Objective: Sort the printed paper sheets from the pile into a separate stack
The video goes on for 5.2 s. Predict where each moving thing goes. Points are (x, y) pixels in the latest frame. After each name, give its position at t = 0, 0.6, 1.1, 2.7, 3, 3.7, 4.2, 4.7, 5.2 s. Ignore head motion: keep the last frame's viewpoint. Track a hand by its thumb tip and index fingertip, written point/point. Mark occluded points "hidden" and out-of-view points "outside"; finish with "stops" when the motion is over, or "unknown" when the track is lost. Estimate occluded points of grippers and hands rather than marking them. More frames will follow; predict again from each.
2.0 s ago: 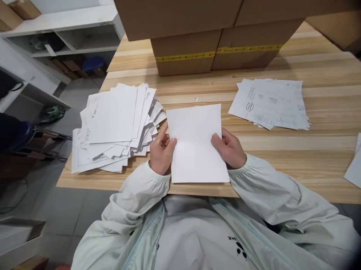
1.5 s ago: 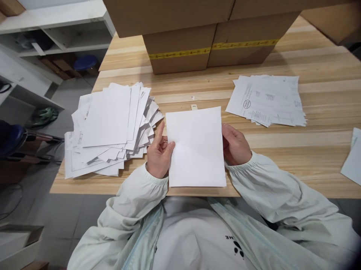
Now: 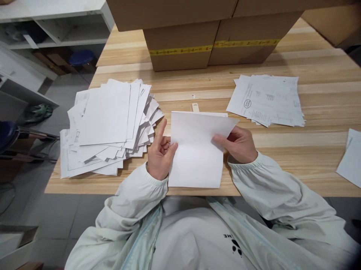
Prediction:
set of white printed sheets: (198, 149) (199, 141) (206, 141) (220, 152) (213, 145) (219, 163) (219, 159) (243, 163) (252, 123)
left hand: (180, 143)/(165, 120) (173, 136)/(176, 136) (173, 136)/(179, 138) (206, 150)/(182, 114) unknown
right hand: (212, 137)/(214, 133) (249, 119)/(237, 124) unknown

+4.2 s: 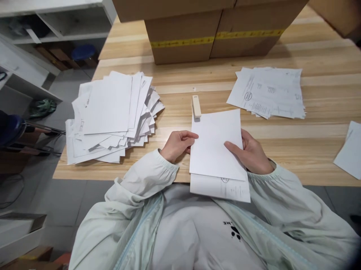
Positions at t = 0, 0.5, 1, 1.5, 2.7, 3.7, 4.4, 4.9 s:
set of white printed sheets: (218, 150) (240, 152) (247, 110) (239, 129) (226, 140) (226, 176) (219, 152) (221, 150)
left hand: (196, 142)/(199, 140) (202, 157)/(194, 142) (197, 150)/(190, 139) (190, 145)/(184, 138) (200, 147)/(194, 140) (218, 164)/(214, 159) (201, 140)/(203, 135) (201, 140)/(203, 133)
right hand: (224, 143)/(228, 130) (247, 159)/(249, 157) (243, 135)/(249, 126) (238, 147)/(246, 137) (234, 148)/(239, 140) (252, 143)/(241, 127) (220, 125)/(221, 113) (198, 94)/(195, 96)

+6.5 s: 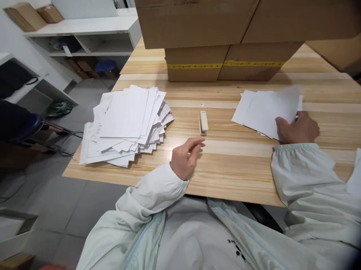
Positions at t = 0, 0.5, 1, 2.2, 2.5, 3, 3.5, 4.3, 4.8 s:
set of white printed sheets: (124, 115) (124, 115) (123, 115) (215, 140) (212, 144) (208, 143) stops
left hand: (200, 146)/(204, 142) (141, 138)/(131, 124) (139, 137)/(132, 126) (191, 134)/(181, 117) (196, 141)/(185, 123) (191, 143)/(182, 122) (194, 145)/(183, 122) (193, 144)/(187, 124) (194, 144)/(187, 124)
right hand: (282, 114)/(288, 107) (238, 126)/(238, 117) (224, 133)/(220, 127) (221, 140)/(218, 133) (218, 142)/(214, 138) (229, 132)/(245, 113) (231, 134)/(246, 115) (233, 135)/(242, 115) (234, 136)/(245, 119)

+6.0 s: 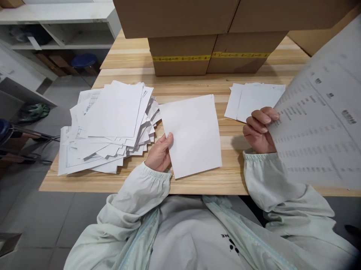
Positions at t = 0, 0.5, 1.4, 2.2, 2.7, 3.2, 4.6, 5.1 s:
set of white printed sheets: (193, 136) (200, 137) (211, 170) (219, 159) hidden (228, 166) (213, 168) (216, 159)
left hand: (175, 131)/(178, 130) (178, 132)/(182, 132) (185, 143)/(190, 132) (189, 135)/(190, 133) (197, 133)/(195, 133) unknown
right hand: (272, 104)/(261, 124) (236, 125)/(239, 139) (213, 143)/(218, 138) (204, 146)/(212, 134) (213, 143)/(218, 133) (226, 149)/(233, 128) (177, 108)/(173, 102) (233, 162)/(227, 159)

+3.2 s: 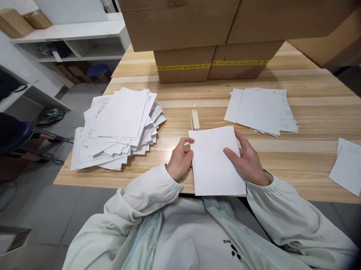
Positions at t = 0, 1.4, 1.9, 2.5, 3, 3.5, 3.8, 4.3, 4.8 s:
set of white printed sheets: (217, 161) (206, 164) (206, 154) (257, 112) (245, 115) stops
set of white printed sheets: (122, 115) (122, 115) (122, 115) (122, 115) (119, 115) (186, 144) (184, 157) (184, 161) (185, 152)
right hand: (225, 150)/(231, 131) (179, 112)/(175, 106) (230, 163)/(226, 161) (269, 111)/(298, 107) (238, 121)/(246, 107) (196, 140)/(188, 139) (188, 160)/(185, 136) (184, 173)/(185, 135) (187, 165)/(198, 126)

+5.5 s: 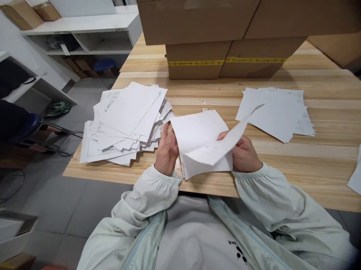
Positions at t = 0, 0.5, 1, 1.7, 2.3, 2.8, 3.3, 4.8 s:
set of white printed sheets: (203, 144) (197, 138) (197, 138) (230, 122) (218, 142) (230, 130) (232, 135) (229, 160)
left hand: (171, 129)/(171, 122) (173, 132)/(180, 124) (174, 132)/(181, 124) (188, 135)/(199, 129) (196, 137)/(201, 125) (208, 136)/(205, 128) (214, 136)/(206, 129) (205, 145)/(208, 141)
right hand: (221, 139)/(219, 140) (256, 121)/(248, 133) unknown

